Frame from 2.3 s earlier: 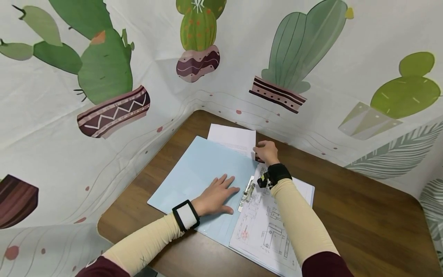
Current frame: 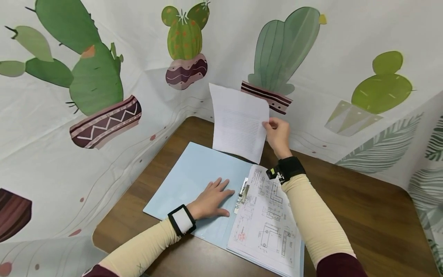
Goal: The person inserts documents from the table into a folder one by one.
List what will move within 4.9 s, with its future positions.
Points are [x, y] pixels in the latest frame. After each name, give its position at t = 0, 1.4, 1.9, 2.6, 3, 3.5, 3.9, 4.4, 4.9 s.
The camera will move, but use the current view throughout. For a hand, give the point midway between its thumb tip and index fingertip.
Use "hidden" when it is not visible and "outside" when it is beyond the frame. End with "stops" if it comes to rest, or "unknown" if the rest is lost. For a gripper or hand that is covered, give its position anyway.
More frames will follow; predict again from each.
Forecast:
white printed sheet of paper: [239, 124] [318, 150] [318, 174] [305, 200] [294, 210] [280, 213] [275, 214] stops
right hand: [261, 122] [346, 149] [346, 171] [333, 195] [321, 203] [307, 205] [303, 204] [299, 205] [300, 207]

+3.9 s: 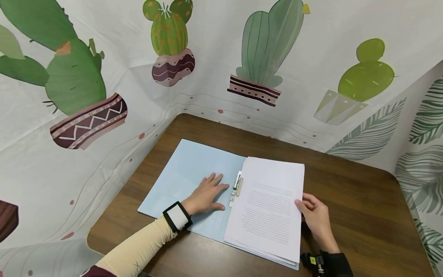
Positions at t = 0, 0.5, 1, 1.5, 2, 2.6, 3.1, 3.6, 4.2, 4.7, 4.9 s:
right hand: [294, 196] [291, 198] [291, 199] [292, 199] [291, 200] [275, 213] stops

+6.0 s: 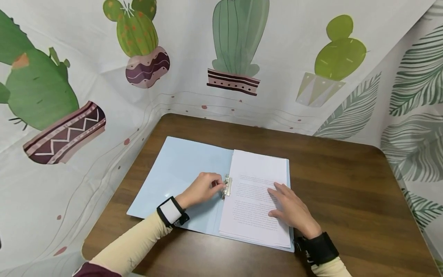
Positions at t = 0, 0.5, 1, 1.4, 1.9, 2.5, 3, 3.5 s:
left hand: [220, 188] [218, 194] [218, 197] [218, 197] [218, 198] [218, 198] [213, 190] unknown

